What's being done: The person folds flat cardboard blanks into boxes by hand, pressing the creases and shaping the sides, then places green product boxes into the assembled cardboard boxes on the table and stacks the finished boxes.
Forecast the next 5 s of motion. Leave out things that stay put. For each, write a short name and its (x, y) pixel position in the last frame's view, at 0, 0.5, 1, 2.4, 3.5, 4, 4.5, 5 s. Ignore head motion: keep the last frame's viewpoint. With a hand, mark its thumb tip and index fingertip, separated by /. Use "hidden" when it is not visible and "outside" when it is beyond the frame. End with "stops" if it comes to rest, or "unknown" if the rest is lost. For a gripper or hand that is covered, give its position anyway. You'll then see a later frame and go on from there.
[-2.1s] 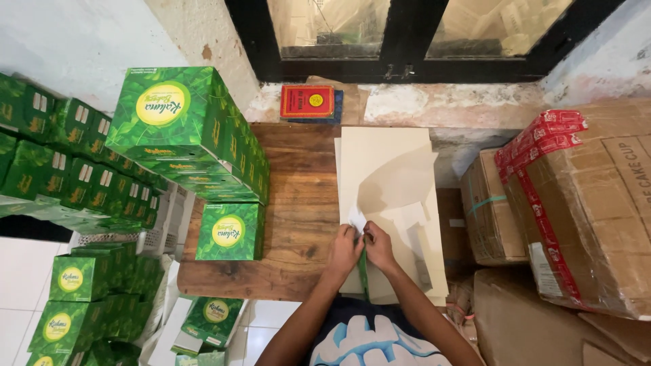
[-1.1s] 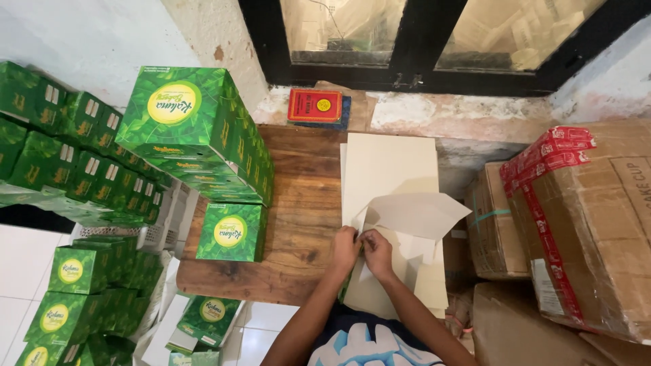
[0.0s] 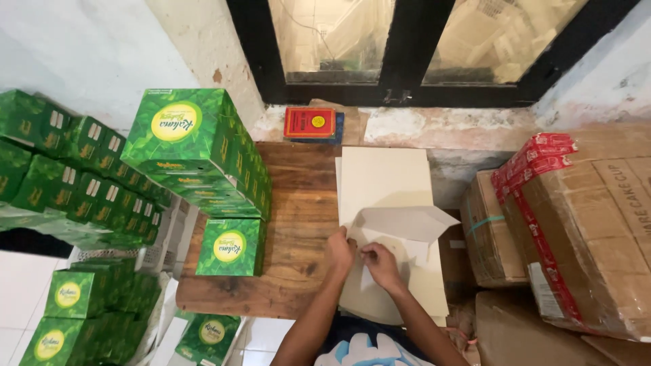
green Kaluna Bakery folding box: (392, 249) (384, 244) (386, 232) (358, 232) (360, 237) (361, 242) (366, 242) (366, 244)
left hand: (351, 238)/(348, 239) (358, 224)/(330, 208) (407, 254)/(397, 234) (385, 238)/(389, 232) (387, 242)/(388, 235) (394, 245)/(395, 238) (400, 248)/(399, 237) (402, 244)/(403, 238)
right hand: (365, 257)/(363, 251) (405, 247)/(429, 241) (408, 237)/(415, 240) (400, 235)/(403, 235) (395, 237)/(400, 236) (405, 241)/(407, 237) (408, 241)/(408, 238) (408, 244)/(410, 242)

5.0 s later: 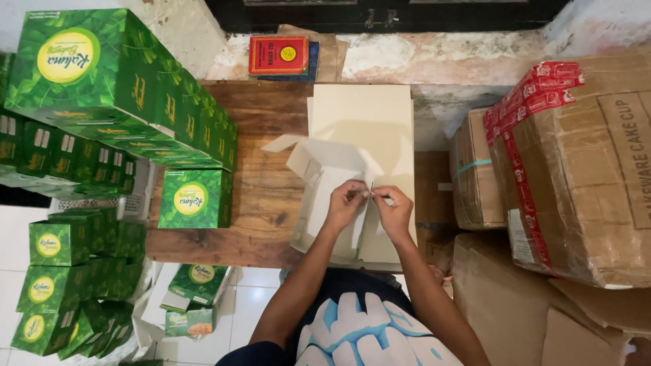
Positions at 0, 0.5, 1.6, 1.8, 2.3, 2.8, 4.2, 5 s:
green Kaluna Bakery folding box: (328, 195) (326, 197) (324, 192) (321, 193) (314, 191) (325, 197) (322, 181) (320, 187)
left hand: (367, 195)/(368, 189) (358, 191)/(359, 183) (339, 194)/(351, 188) (335, 185)/(343, 186) (354, 171)/(351, 167) (354, 183)/(355, 178) (349, 181)/(350, 172) (355, 185)/(354, 176)
right hand: (371, 195)/(372, 193) (365, 193)/(363, 189) (340, 196)/(355, 186) (351, 189)/(366, 174) (357, 190)/(356, 177) (362, 179)/(362, 174) stops

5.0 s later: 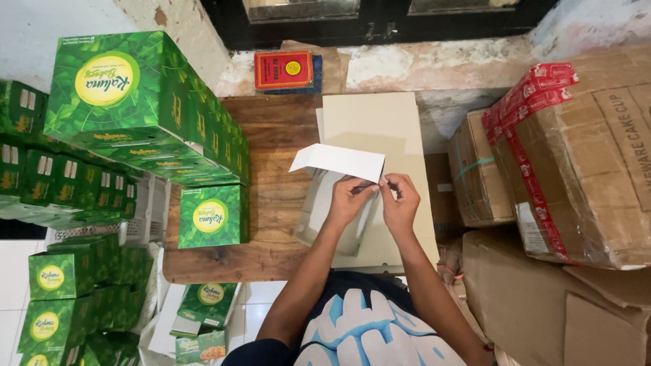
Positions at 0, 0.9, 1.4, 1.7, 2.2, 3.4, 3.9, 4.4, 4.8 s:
green Kaluna Bakery folding box: (344, 193) (339, 195) (353, 204) (354, 206) (363, 203) (357, 195) (350, 195) (344, 196) (349, 198)
left hand: (378, 189)/(376, 181) (370, 186)/(371, 183) (372, 191)/(366, 178) (371, 191)/(363, 181) (383, 197)/(382, 193) (314, 192)/(324, 177) (314, 191)/(314, 178) (321, 189)/(319, 184) (322, 188)/(322, 181)
right hand: (380, 181)/(382, 180) (371, 194)/(378, 182) (378, 192)/(382, 186) (382, 193)/(383, 189) (396, 189)/(401, 184) (335, 191)/(340, 191) (338, 186)/(343, 185) (328, 190)/(332, 188) (327, 193)/(331, 191)

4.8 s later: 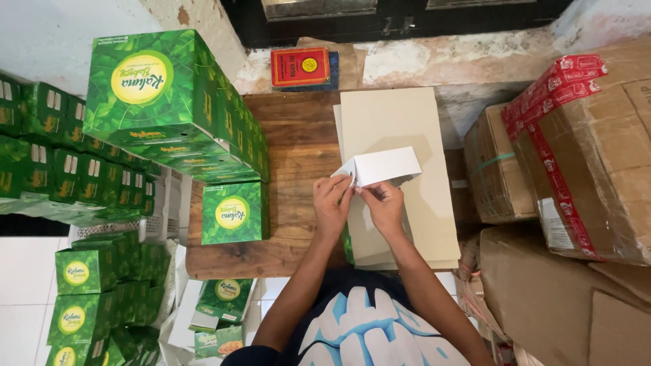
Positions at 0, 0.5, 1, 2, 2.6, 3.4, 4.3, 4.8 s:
green Kaluna Bakery folding box: (380, 195) (391, 202) (388, 203) (391, 206) (389, 223) (386, 235) (407, 226) (393, 220)
left hand: (354, 186)/(355, 179) (365, 197)/(361, 179) (353, 194)/(353, 184) (359, 212)/(356, 175) (344, 220)/(362, 191) (363, 244)/(360, 213) (379, 259)/(377, 206) (367, 213)/(356, 215)
right hand: (357, 191)/(361, 189) (365, 194)/(365, 184) (361, 192)/(365, 176) (410, 216)/(439, 189) (412, 231)/(421, 198) (408, 247)/(418, 224) (440, 235)/(437, 207) (413, 216)/(423, 203)

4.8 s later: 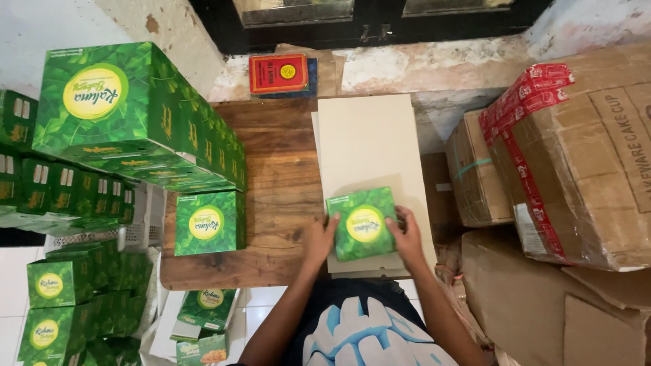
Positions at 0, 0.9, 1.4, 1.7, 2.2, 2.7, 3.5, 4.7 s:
green Kaluna Bakery folding box: (363, 224) (343, 211) (254, 209) (181, 218) (151, 214) (155, 210) (144, 211) (144, 211)
flat beige cardboard blank: (371, 173) (371, 173) (371, 173) (371, 173) (371, 173) (371, 173) (371, 173) (353, 177)
left hand: (338, 216)/(330, 217) (318, 212)/(311, 189) (235, 220)/(222, 200) (161, 226)/(156, 209) (143, 215)/(140, 198) (139, 212)/(138, 195) (186, 237)/(189, 230) (315, 222)/(311, 215)
right hand: (385, 219)/(395, 205) (378, 212)/(383, 195) (297, 204)/(305, 184) (225, 212)/(238, 191) (191, 213)/(209, 192) (195, 211)/(217, 190) (321, 222)/(331, 211) (396, 220)/(396, 219)

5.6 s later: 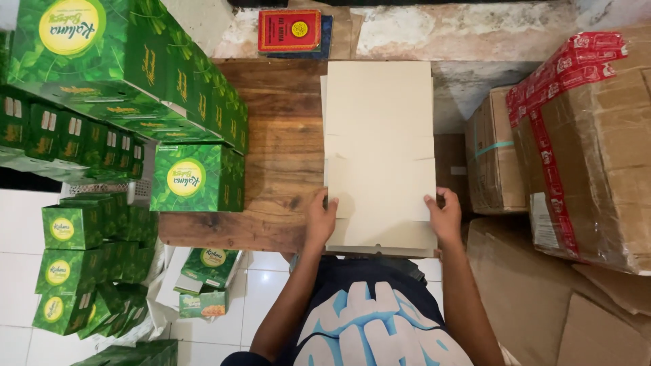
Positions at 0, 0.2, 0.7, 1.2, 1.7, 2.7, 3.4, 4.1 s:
left hand: (335, 199)/(331, 191) (338, 201)/(331, 193) (330, 193)/(318, 184) (333, 198)/(329, 195) (329, 198)/(319, 190) (336, 203)/(331, 188) (339, 207)/(327, 190) (366, 256)/(372, 197)
right hand: (427, 198)/(435, 192) (421, 200)/(431, 194) (424, 196)/(433, 190) (423, 200)/(422, 200) (426, 195)/(425, 193) (429, 200)/(434, 181) (408, 209)/(421, 199) (413, 208)/(428, 188)

